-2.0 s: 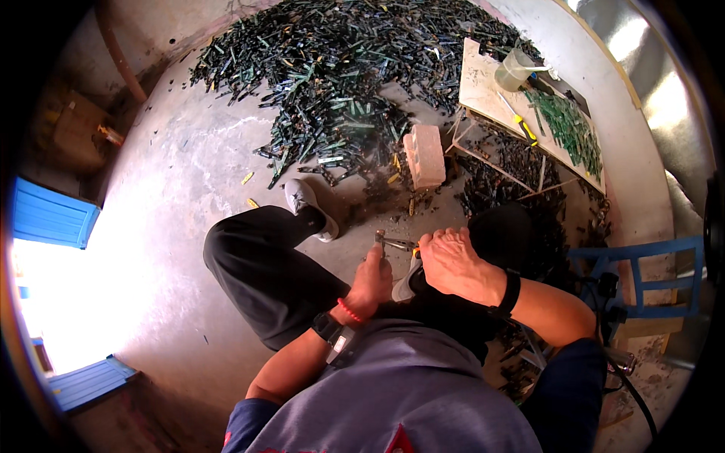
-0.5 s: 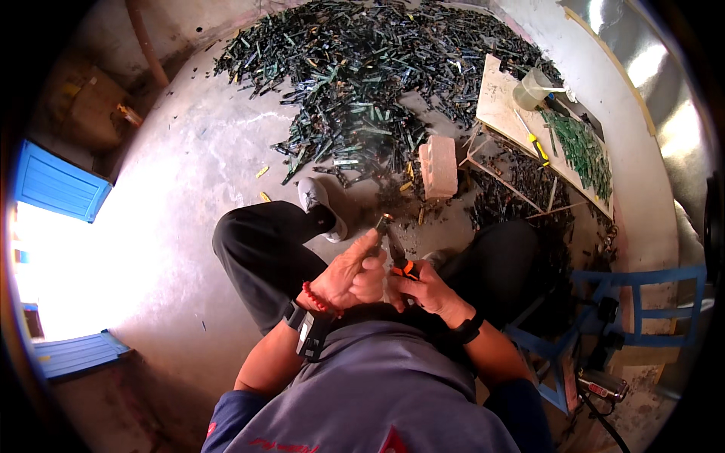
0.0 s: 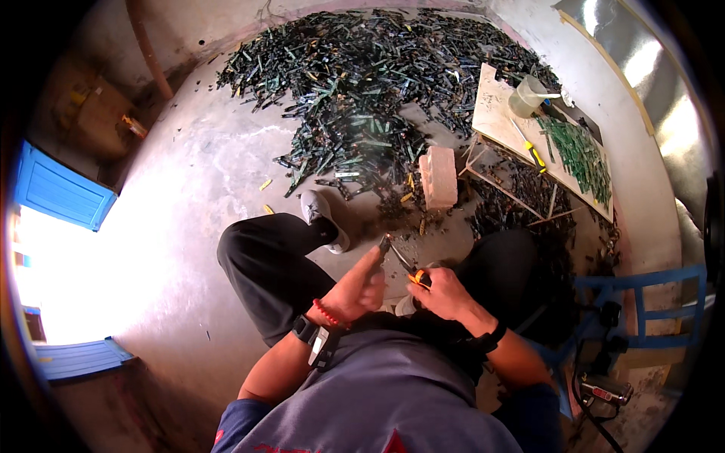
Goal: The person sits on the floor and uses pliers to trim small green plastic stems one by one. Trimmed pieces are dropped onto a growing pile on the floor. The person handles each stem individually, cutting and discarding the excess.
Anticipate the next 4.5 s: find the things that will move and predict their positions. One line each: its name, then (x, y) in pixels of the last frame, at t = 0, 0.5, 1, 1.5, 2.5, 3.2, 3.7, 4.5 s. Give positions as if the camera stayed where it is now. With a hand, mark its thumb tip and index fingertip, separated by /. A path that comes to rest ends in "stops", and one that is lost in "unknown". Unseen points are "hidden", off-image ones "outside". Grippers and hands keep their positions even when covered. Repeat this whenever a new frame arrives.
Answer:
orange-and-black needle-nose pliers: (415, 273) (425, 270) (427, 274) (435, 275) (429, 278) (429, 272) (427, 278) (430, 278)
small dark green plastic strip: (384, 246) (384, 252) (389, 257) (414, 274) (391, 259) (395, 263) (393, 263) (397, 268)
left hand: (373, 249)/(371, 282) (385, 260)/(366, 278) (390, 267)/(378, 280) (411, 277)/(399, 301) (394, 266)/(389, 287) (399, 270)/(390, 284) (396, 271)/(390, 288) (401, 275)/(393, 289)
right hand: (412, 287)/(421, 288) (429, 283)/(440, 281) (434, 290)/(450, 292) (433, 293)/(439, 302) (438, 293)/(450, 287) (437, 284)/(454, 285) (431, 289)/(447, 290) (438, 290)/(454, 290)

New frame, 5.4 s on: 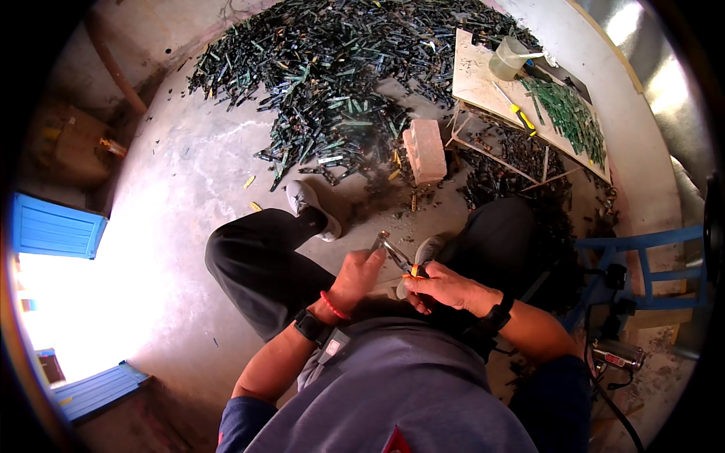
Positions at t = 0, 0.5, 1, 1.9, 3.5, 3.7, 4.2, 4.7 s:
orange-and-black needle-nose pliers: (410, 268) (411, 245) (419, 267) (414, 263) (397, 279) stops
left hand: (382, 252)/(375, 269) (384, 248)/(378, 272) (371, 252)/(367, 273) (381, 255)/(377, 274) (368, 248)/(377, 273) (367, 252)/(373, 278) (362, 248)/(375, 274) (379, 270)/(374, 260)
right hand: (406, 281)/(414, 298) (415, 254)/(407, 275) (425, 289)/(417, 290) (428, 279)/(429, 272) (401, 289)/(387, 303) (401, 292)/(393, 305) (399, 297)/(391, 309) (396, 290)/(382, 304)

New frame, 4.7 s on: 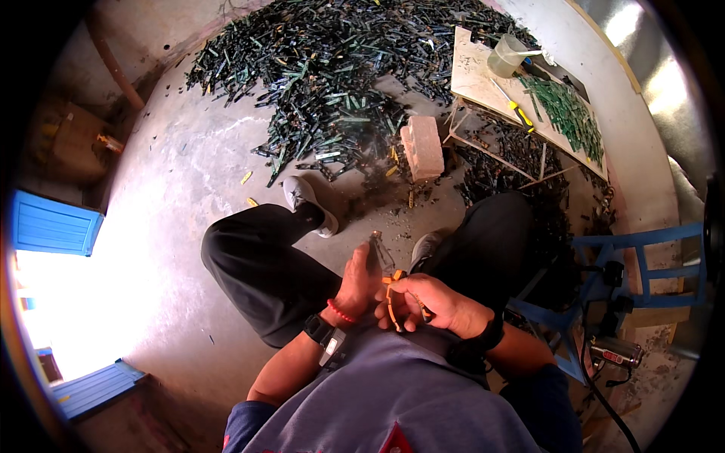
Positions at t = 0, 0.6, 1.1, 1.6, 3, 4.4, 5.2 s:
orange-and-black needle-nose pliers: (392, 273) (395, 272) (400, 273) (409, 271) (419, 255) (416, 261) (407, 263)
small dark green plastic strip: (373, 250) (374, 250) (373, 249) (367, 251) (387, 253) (384, 245) (380, 230)
left hand: (377, 265)/(371, 255) (379, 266)/(372, 252) (376, 270)/(372, 256) (360, 245)/(367, 273) (389, 263)/(383, 260) (381, 248)/(382, 273) (373, 233)/(380, 266)
right hand: (395, 284)/(380, 298) (397, 280)/(390, 297) (404, 286)/(414, 288) (412, 289)/(407, 295) (436, 267)/(448, 261) (419, 275)/(431, 275) (406, 279)/(408, 283)

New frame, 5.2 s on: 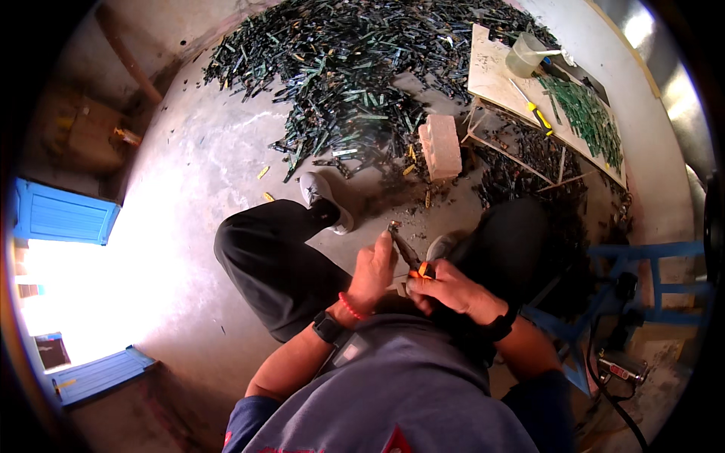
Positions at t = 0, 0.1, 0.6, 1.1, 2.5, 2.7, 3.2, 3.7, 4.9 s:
orange-and-black needle-nose pliers: (418, 266) (425, 258) (376, 299) (433, 257) (408, 272) (411, 269) (415, 268) (419, 261) (427, 263)
small dark green plastic strip: (392, 231) (392, 240) (413, 258) (380, 245) (386, 240) (387, 238) (393, 237) (389, 237) (394, 242)
left hand: (385, 235)/(391, 268) (385, 240)/(382, 271) (404, 280)/(404, 254) (371, 237)/(377, 268) (391, 262)/(383, 248) (385, 245)/(385, 267) (387, 241)/(388, 272) (387, 249)/(384, 254) (385, 237)/(383, 270)
right hand: (415, 282)/(418, 286) (434, 270)/(436, 264) (379, 312)/(387, 325) (435, 274)/(450, 266) (409, 284)/(400, 301) (411, 279)/(405, 298) (414, 280)/(412, 295) (423, 274)/(434, 275) (421, 277)/(429, 275)

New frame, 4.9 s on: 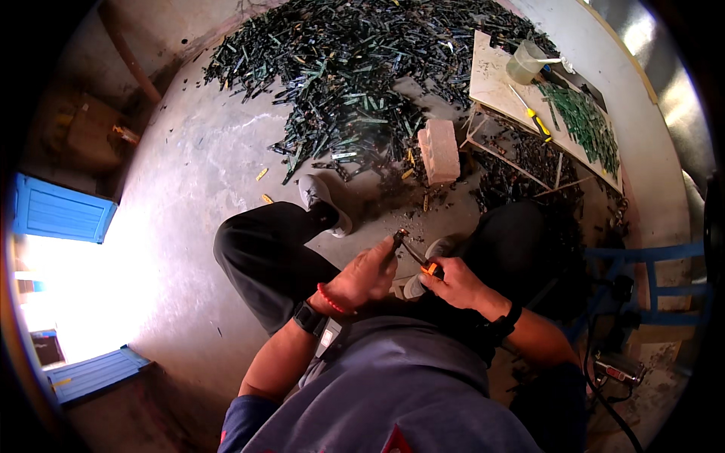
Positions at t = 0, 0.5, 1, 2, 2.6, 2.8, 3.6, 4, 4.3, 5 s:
orange-and-black needle-nose pliers: (427, 265) (418, 266) (440, 245) (437, 253) (425, 253) (425, 252) (421, 260) (420, 265) (423, 256) (423, 257)
small dark green plastic strip: (395, 243) (392, 239) (398, 241) (381, 245) (379, 248) (382, 248) (389, 245) (389, 244) (387, 251) (386, 251)
left hand: (387, 239)/(385, 272) (382, 235)/(380, 267) (390, 235)/(394, 268) (374, 238)/(378, 268) (373, 241)/(380, 269) (375, 241)/(382, 270) (388, 256)/(390, 261) (385, 247)/(387, 269) stops
right hand: (422, 278)/(429, 277) (413, 280)/(419, 290) (455, 247)/(453, 240) (437, 266)/(449, 260) (433, 266)/(441, 255) (433, 265)/(441, 255) (422, 269)/(441, 270) (417, 277)/(429, 284) (438, 261)/(443, 253) (436, 263)/(437, 254)

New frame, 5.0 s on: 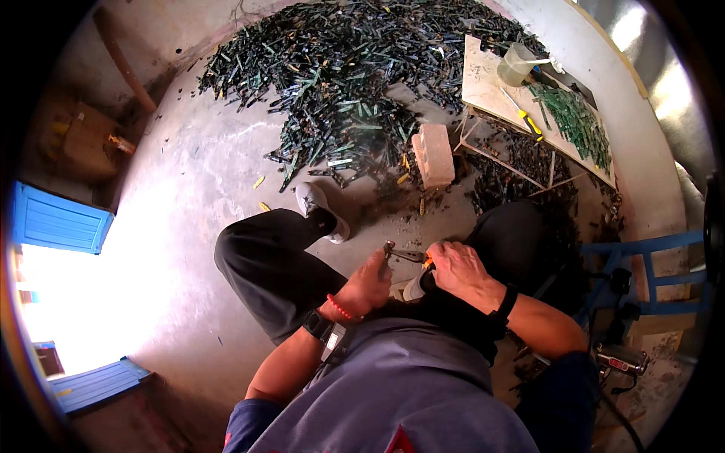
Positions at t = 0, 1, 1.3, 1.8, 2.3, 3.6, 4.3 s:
orange-and-black needle-nose pliers: (423, 258) (413, 260) (441, 247) (420, 269) (402, 273) (387, 272) (393, 273)
left hand: (382, 248)/(381, 279) (376, 243)/(383, 271) (372, 242)/(377, 270) (372, 247)/(377, 274) (372, 246)/(380, 273) (362, 244)/(394, 277) (363, 246)/(395, 277)
right hand: (436, 263)/(436, 255) (407, 275)/(406, 285) (436, 258)/(442, 267) (419, 284)/(432, 288) (404, 281)/(399, 301) (387, 276)/(373, 298) (396, 278)/(387, 299)

